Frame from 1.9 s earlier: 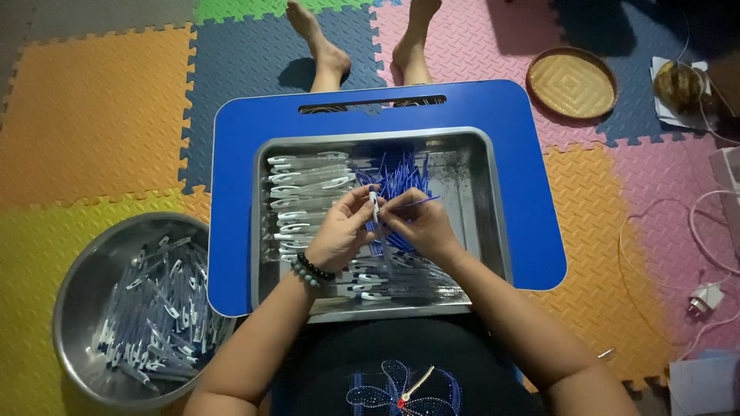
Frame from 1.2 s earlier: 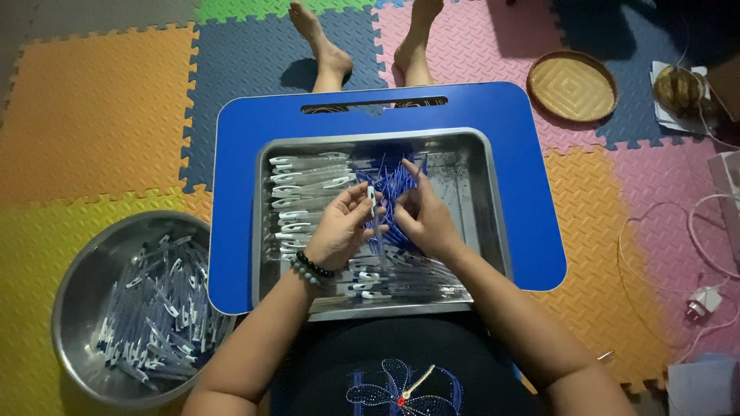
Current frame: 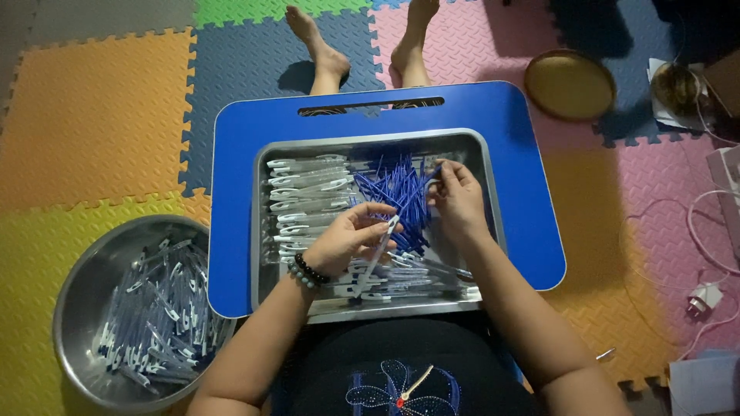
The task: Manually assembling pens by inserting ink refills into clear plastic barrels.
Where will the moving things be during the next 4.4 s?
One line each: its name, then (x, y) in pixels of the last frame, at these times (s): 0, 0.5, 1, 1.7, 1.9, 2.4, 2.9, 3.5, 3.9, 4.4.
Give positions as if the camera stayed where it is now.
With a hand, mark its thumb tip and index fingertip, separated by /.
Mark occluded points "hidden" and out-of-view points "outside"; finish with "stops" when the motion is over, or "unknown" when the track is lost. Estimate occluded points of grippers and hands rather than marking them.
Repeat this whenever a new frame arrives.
clear pen barrel with white clip: (376, 255) (374, 251) (364, 232) (340, 203) (322, 201) hidden hidden hidden hidden hidden
clear pen barrel with white clip: hidden hidden hidden hidden hidden hidden hidden (404, 254) (369, 219) (372, 229)
blue ink refill: hidden hidden (396, 212) (453, 171) (493, 153) (486, 150) (469, 155) (450, 161) (439, 164) (411, 185)
left hand: (386, 225)/(392, 208) (380, 216)/(388, 204) (375, 210)/(381, 213) (311, 183)/(310, 184) (298, 190)/(295, 193) (359, 220)/(361, 219) (387, 263)/(391, 256) (391, 254)/(394, 245) (355, 193)/(363, 185) (364, 205)/(367, 189)
right hand: (446, 166)/(437, 164) (398, 192)/(389, 203) (414, 187)/(406, 196) (465, 161)/(460, 167) (501, 146)/(491, 151) (481, 148)/(473, 154) (420, 203)/(418, 195) (441, 187)/(441, 183) (438, 164)/(424, 171) (405, 187)/(409, 181)

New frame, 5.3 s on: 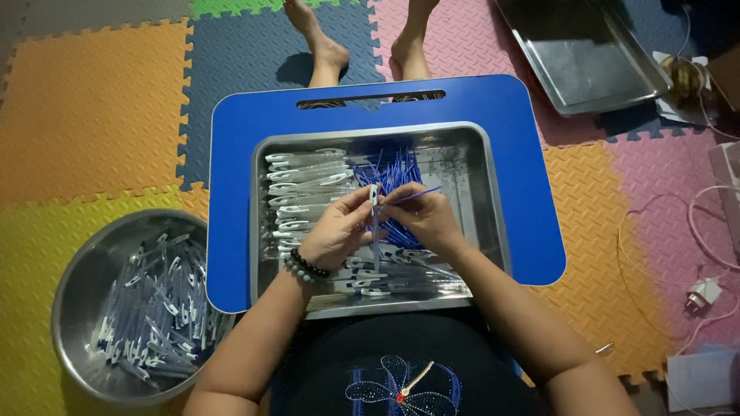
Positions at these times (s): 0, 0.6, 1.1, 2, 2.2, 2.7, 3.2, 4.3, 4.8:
clear pen barrel with white clip: (376, 223) (376, 220) (371, 219) (381, 247) (380, 252) (371, 235) (362, 226) (328, 191) (305, 187)
blue ink refill: hidden hidden hidden hidden hidden hidden (388, 207) (457, 153) (475, 144)
left hand: (369, 201)/(377, 185) (372, 201)/(375, 185) (365, 196)/(370, 182) (386, 220)/(394, 211) (387, 226)/(396, 211) (375, 207)/(382, 197) (372, 202)/(382, 203) (304, 173)/(305, 164) (285, 175)/(280, 171)
right hand: (383, 213)/(385, 204) (380, 216)/(385, 206) (393, 205)/(402, 157) (411, 179)/(402, 181) (441, 158)/(431, 154) (399, 192)/(389, 201) (395, 199)/(388, 206) (440, 160)/(439, 155) (468, 152)/(466, 148)

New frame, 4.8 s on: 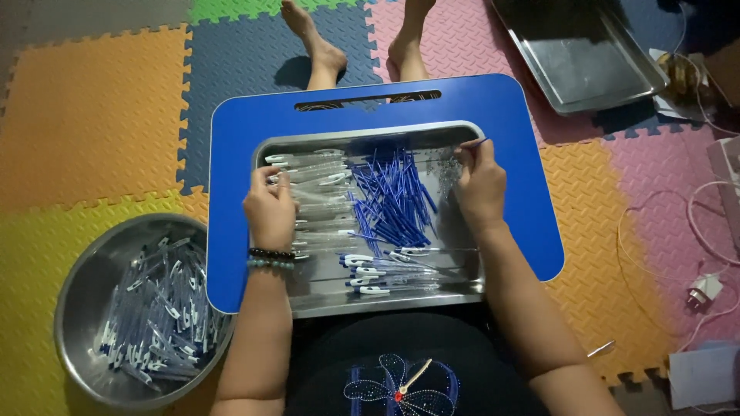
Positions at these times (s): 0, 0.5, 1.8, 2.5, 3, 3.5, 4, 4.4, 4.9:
clear pen barrel with white clip: (303, 188) (293, 207) stops
clear pen barrel with white clip: hidden hidden (377, 226) (376, 225) (376, 226) (380, 237) (376, 254) (372, 249) (366, 237)
blue ink refill: (472, 144) (475, 146) (409, 198) (407, 205) hidden hidden hidden hidden hidden
left hand: (284, 177)/(279, 173) (394, 255)/(390, 247) (368, 197)/(368, 184) (369, 193)/(365, 185) (368, 193)/(364, 189) (377, 205)/(376, 200) (390, 219)/(391, 216) (377, 208)/(383, 201) (376, 205)/(380, 205)
right hand: (465, 153)/(463, 149) (465, 152)/(462, 149) (386, 219)/(387, 206) (382, 220)/(386, 209) (375, 217)/(375, 203) (394, 195)/(390, 187) (412, 176)/(405, 176) (399, 187)/(399, 178) (387, 209)/(385, 215)

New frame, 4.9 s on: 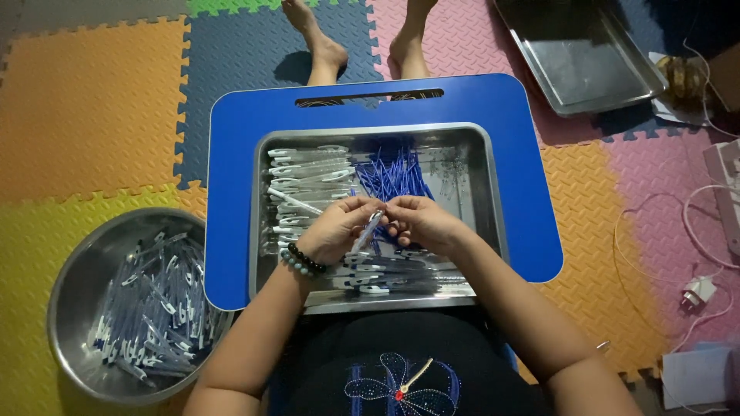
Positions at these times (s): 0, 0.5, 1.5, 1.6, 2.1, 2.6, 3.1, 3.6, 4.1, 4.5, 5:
clear pen barrel with white clip: (367, 233) (353, 226) (349, 236) (349, 236) (349, 216) (314, 192) (312, 204) (312, 204) hidden hidden hidden
clear pen barrel with white clip: hidden hidden hidden hidden hidden hidden hidden (400, 236) (380, 223) stops
blue ink refill: hidden (384, 209) (393, 203) (392, 204) (437, 171) (487, 144) (475, 147) (446, 163) (418, 200) (415, 206) (411, 211)
left hand: (377, 202)/(381, 201) (376, 202)/(379, 202) (371, 206)/(374, 203) (371, 206)/(374, 202) (346, 182)/(348, 177) (290, 176)/(277, 163) (405, 248)/(404, 245) (390, 218)/(395, 209) (366, 186)/(367, 184) (368, 186)/(370, 182) (372, 190)/(372, 185)
right hand: (388, 206)/(386, 212) (392, 199)/(388, 196) (412, 181)/(406, 187) (410, 182)/(404, 188) (434, 167)/(433, 168) (472, 149)/(473, 147) (464, 150)/(456, 158) (421, 177)/(424, 171) (389, 216)/(393, 206) (384, 223)/(389, 212) (385, 222)/(388, 214)

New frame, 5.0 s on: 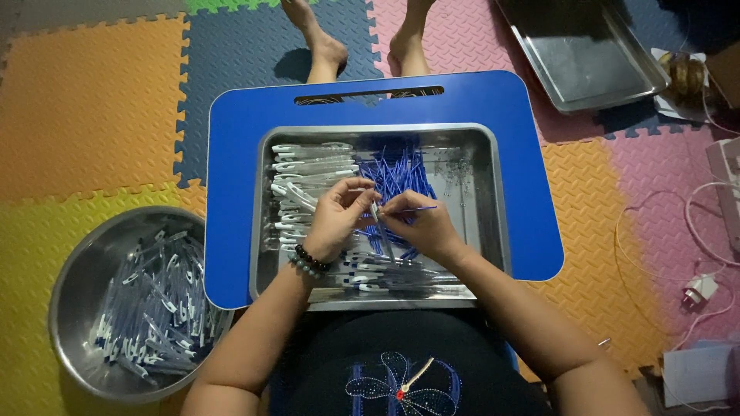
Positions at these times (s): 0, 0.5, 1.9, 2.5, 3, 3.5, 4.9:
clear pen barrel with white clip: (379, 225) (376, 228) (365, 238) (359, 247) (368, 229) (360, 237) (306, 199)
blue ink refill: hidden hidden hidden (394, 205) (392, 211) (393, 215) (486, 137)
left hand: (371, 189)/(371, 183) (368, 187)/(366, 181) (373, 198)/(379, 195) (381, 206)/(385, 206) (380, 206)/(380, 210) (381, 210)/(382, 212) (271, 172)/(269, 171)
right hand: (384, 221)/(387, 213) (393, 206)/(398, 165) (399, 193)/(387, 198) (405, 188)/(401, 192) (404, 195)/(406, 201) (400, 198)/(402, 198) (464, 156)/(467, 144)

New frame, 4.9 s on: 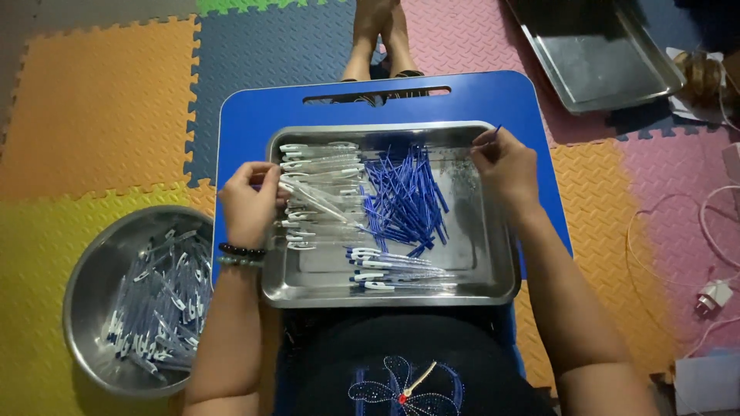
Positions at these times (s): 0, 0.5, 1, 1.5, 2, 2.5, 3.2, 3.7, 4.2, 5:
clear pen barrel with white clip: (312, 199) (329, 204) hidden hidden hidden hidden hidden hidden hidden hidden
clear pen barrel with white clip: hidden hidden hidden hidden hidden (396, 248) (393, 225) (392, 227) (389, 223) (396, 257)
blue ink refill: (493, 138) (492, 142) (490, 144) (492, 141) (475, 174) (467, 209) (434, 216) (431, 222) (434, 212) hidden
left hand: (277, 171)/(276, 171) (319, 215)/(327, 189) (349, 228)/(341, 187) (369, 231)/(370, 187) (358, 267)/(362, 250) (377, 251)/(377, 235) (385, 203)/(392, 184) (386, 205)/(389, 188) (381, 202)/(383, 189) (404, 228)/(406, 220)
right hand: (470, 157)/(474, 144) (471, 154)/(473, 146) (470, 156)/(472, 149) (468, 153)/(472, 143) (456, 182)/(448, 198) (428, 219)/(431, 211) (400, 225)/(400, 214) (399, 229)/(403, 222) (406, 213)/(408, 202) (414, 200)/(409, 207)

